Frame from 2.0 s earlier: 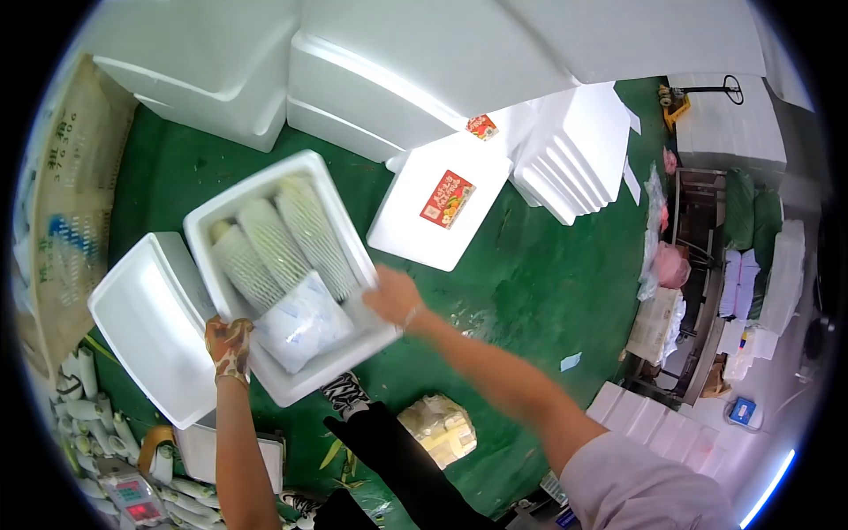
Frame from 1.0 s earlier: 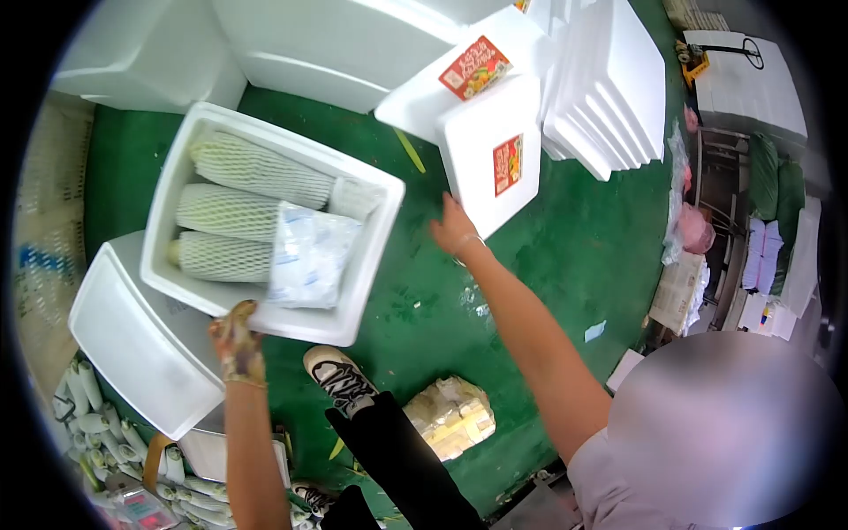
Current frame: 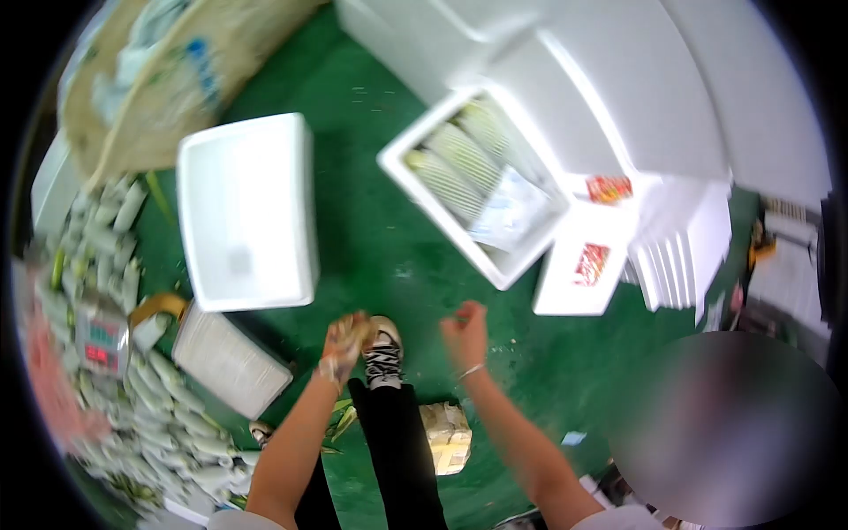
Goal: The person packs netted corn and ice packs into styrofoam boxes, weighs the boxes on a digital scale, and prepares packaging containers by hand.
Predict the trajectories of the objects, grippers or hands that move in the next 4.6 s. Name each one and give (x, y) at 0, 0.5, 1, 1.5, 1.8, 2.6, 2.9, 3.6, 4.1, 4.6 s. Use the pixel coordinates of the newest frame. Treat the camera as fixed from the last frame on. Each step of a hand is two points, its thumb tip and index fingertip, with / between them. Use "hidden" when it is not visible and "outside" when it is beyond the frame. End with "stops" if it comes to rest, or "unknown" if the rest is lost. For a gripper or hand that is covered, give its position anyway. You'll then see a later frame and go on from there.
white foam box: (248, 212) (223, 336) (205, 397) (203, 379) stops
netted corn ear: hidden hidden (201, 461) (235, 476) (259, 489) (182, 415) hidden hidden hidden hidden
netted corn ear: hidden hidden (181, 442) (196, 428) (234, 472) (174, 421) (164, 445) hidden hidden hidden
netted corn ear: hidden hidden hidden hidden hidden hidden hidden (233, 467) (242, 485) (225, 499)
left hand: (364, 333)/(362, 322) (279, 489)/(281, 485) (227, 484)/(227, 483) (238, 477)/(237, 473) (263, 490)/(264, 484) (178, 427)/(186, 411) (198, 460)/(189, 453) (234, 470)/(231, 469) (240, 491)/(239, 486) (222, 508)/(221, 490)
right hand: (444, 319)/(466, 299) (249, 446)/(236, 429) (230, 490)/(212, 476) (195, 436)/(190, 421) (239, 477)/(233, 463) (183, 425)/(181, 402) (194, 471)/(181, 458) (214, 491)/(203, 478) (223, 491)/(222, 483) (213, 501)/(208, 482)

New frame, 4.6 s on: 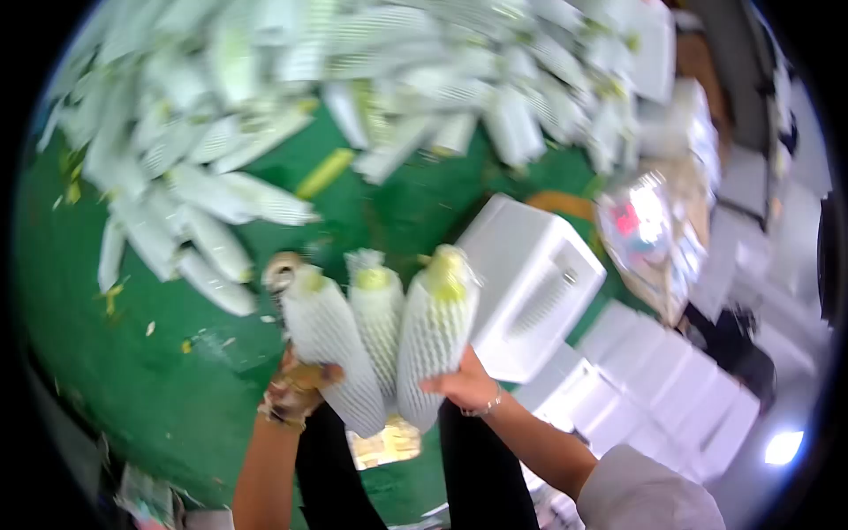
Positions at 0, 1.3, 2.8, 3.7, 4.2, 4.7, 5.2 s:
netted corn ear: (331, 350) (535, 291) (531, 279) stops
netted corn ear: (435, 334) (553, 291) (554, 298) stops
netted corn ear: (376, 325) (545, 289) stops
netted corn ear: hidden (445, 339) (205, 346) (403, 293) (306, 178) (314, 184) (314, 184)
netted corn ear: hidden hidden (210, 194) (210, 194) (188, 188) (389, 409) (545, 386)
left hand: (329, 372)/(334, 325) (539, 291)/(529, 285) (244, 362)/(242, 350) (279, 321)/(272, 316) (205, 188)/(197, 193) (411, 403)/(397, 359) (529, 392)/(521, 385)
right hand: (420, 379)/(414, 328) (558, 311)/(571, 304) (413, 456)/(411, 425) (434, 348)/(447, 310) (314, 226)/(329, 184) (408, 343)/(399, 334) (561, 418)/(569, 392)

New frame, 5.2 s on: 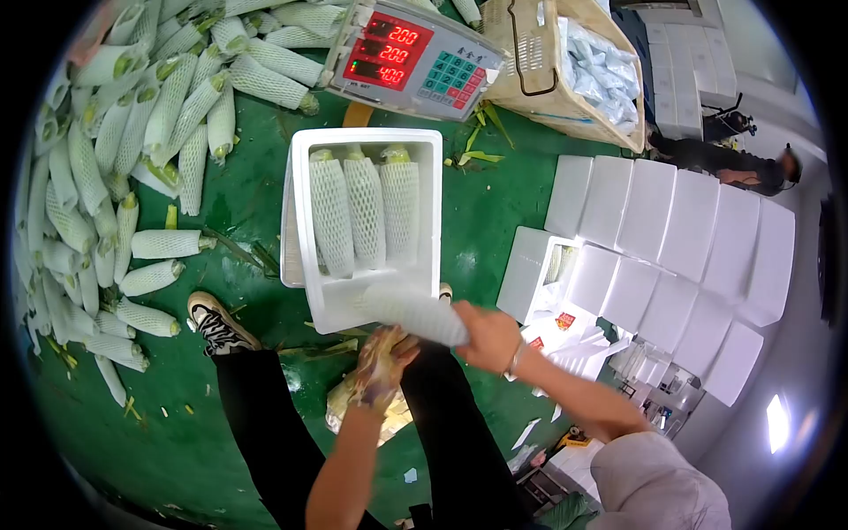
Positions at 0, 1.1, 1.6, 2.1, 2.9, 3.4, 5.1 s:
netted corn ear: (413, 315) (403, 294) (407, 321) (396, 284) hidden hidden (423, 280)
left hand: (388, 332)/(389, 323) (351, 302)/(349, 280) (370, 311)/(373, 293) (360, 236)/(355, 225) (379, 198)/(365, 187) (404, 350)/(393, 344) (297, 267)/(294, 267)
right hand: (457, 349)/(455, 310) (437, 299)/(431, 298) (457, 354)/(442, 318) (427, 300)/(420, 276) (394, 277)/(388, 269) (552, 42)/(568, 45) (438, 264)/(442, 253)

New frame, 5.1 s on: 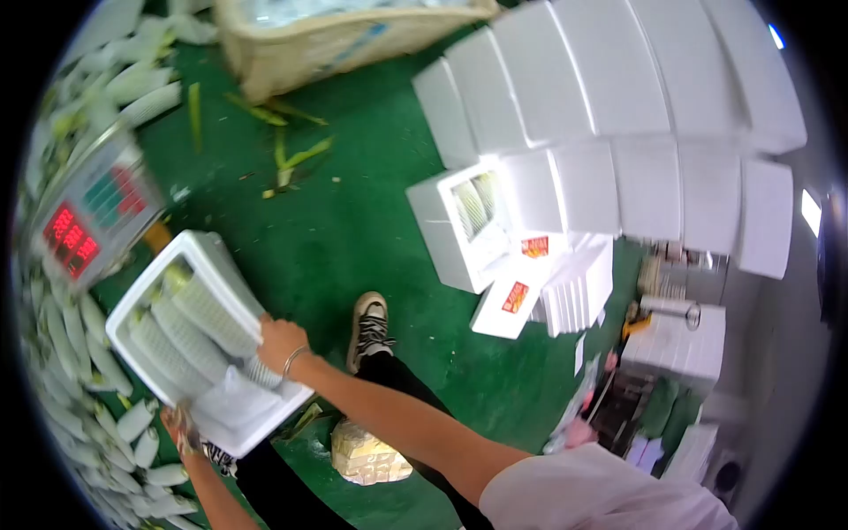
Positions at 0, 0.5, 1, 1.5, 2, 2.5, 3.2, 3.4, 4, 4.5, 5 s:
white foam box: (212, 342) (514, 241) (521, 219) stops
netted corn ear: (162, 354) (503, 227) (522, 206) hidden hidden hidden hidden hidden hidden hidden hidden
netted corn ear: (212, 311) (544, 210) (553, 188) hidden hidden hidden hidden hidden hidden hidden hidden
netted corn ear: (187, 337) (521, 221) (538, 199) hidden hidden hidden hidden hidden hidden hidden hidden
netted corn ear: (265, 370) (567, 260) hidden hidden hidden hidden hidden hidden hidden hidden hidden
white ice pack: (233, 401) (531, 287) (556, 241) hidden hidden hidden hidden hidden hidden hidden hidden
left hand: (186, 406)/(190, 404) (483, 280)/(481, 285) (487, 283)/(490, 278) (273, 502)/(278, 495) outside (296, 525)/(294, 511) unknown
right hand: (269, 344)/(273, 324) (560, 250)/(561, 231) (534, 297)/(548, 264) (510, 283)/(529, 287) (512, 289)/(537, 266) outside/(397, 511) unknown

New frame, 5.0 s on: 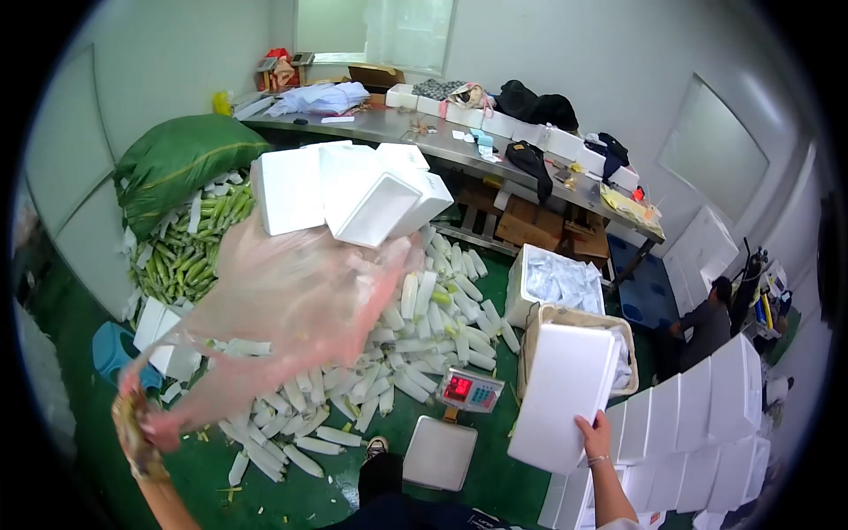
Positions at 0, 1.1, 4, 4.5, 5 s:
empty white foam box: (564, 395) (540, 507) hidden hidden hidden
large pink plastic bag: (285, 311) (267, 423) hidden (77, 448) hidden
left hand: (127, 398)/(131, 384) (210, 515)/(211, 521) unknown
right hand: (579, 419)/(585, 418) (535, 527)/(544, 524) unknown

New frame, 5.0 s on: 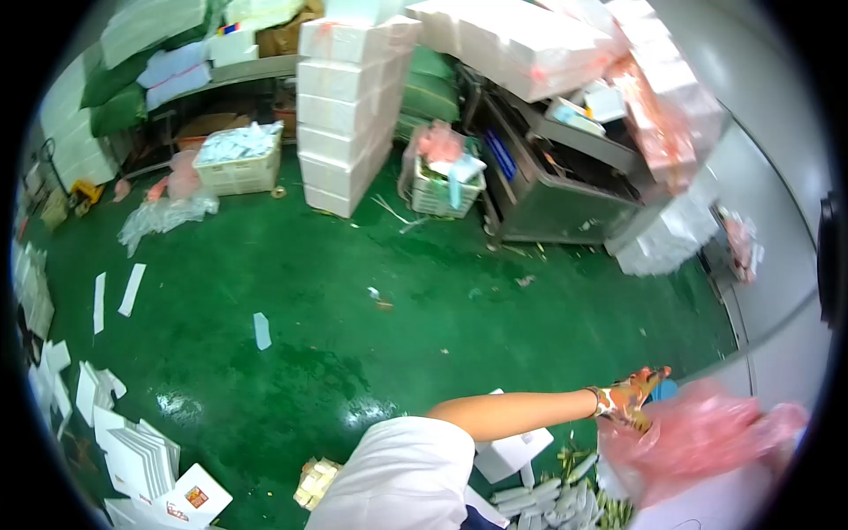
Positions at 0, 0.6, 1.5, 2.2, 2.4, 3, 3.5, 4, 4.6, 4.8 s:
empty white foam box: (702, 503) (556, 222) (516, 309) (491, 322) (472, 328) stops
large pink plastic bag: (696, 437) (450, 214) (331, 196) (334, 112) (323, 106) (386, 133) (355, 114) (371, 98) (410, 88) (436, 123)
small white foam box: hidden hidden (335, 252) (369, 133) (378, 125) (412, 153) (419, 159) (425, 164) (461, 166) (484, 185)
left hand: (643, 432)/(669, 381) (400, 227)/(400, 216) (313, 163)/(311, 165) (315, 100)/(313, 103) (303, 93)/(301, 96) (324, 151)/(321, 156) (304, 96)/(301, 101) (343, 46)/(338, 49) (394, 36)/(389, 40) (420, 46)/(415, 49)
right hand: (648, 460)/(645, 442) (514, 189)/(499, 175) (537, 222)/(540, 232) (461, 272)/(472, 277) (433, 160)/(451, 153) (434, 90)/(433, 90) (411, 147)/(412, 127) (422, 178)/(421, 181) (441, 144)/(444, 146) (502, 192)/(499, 195)

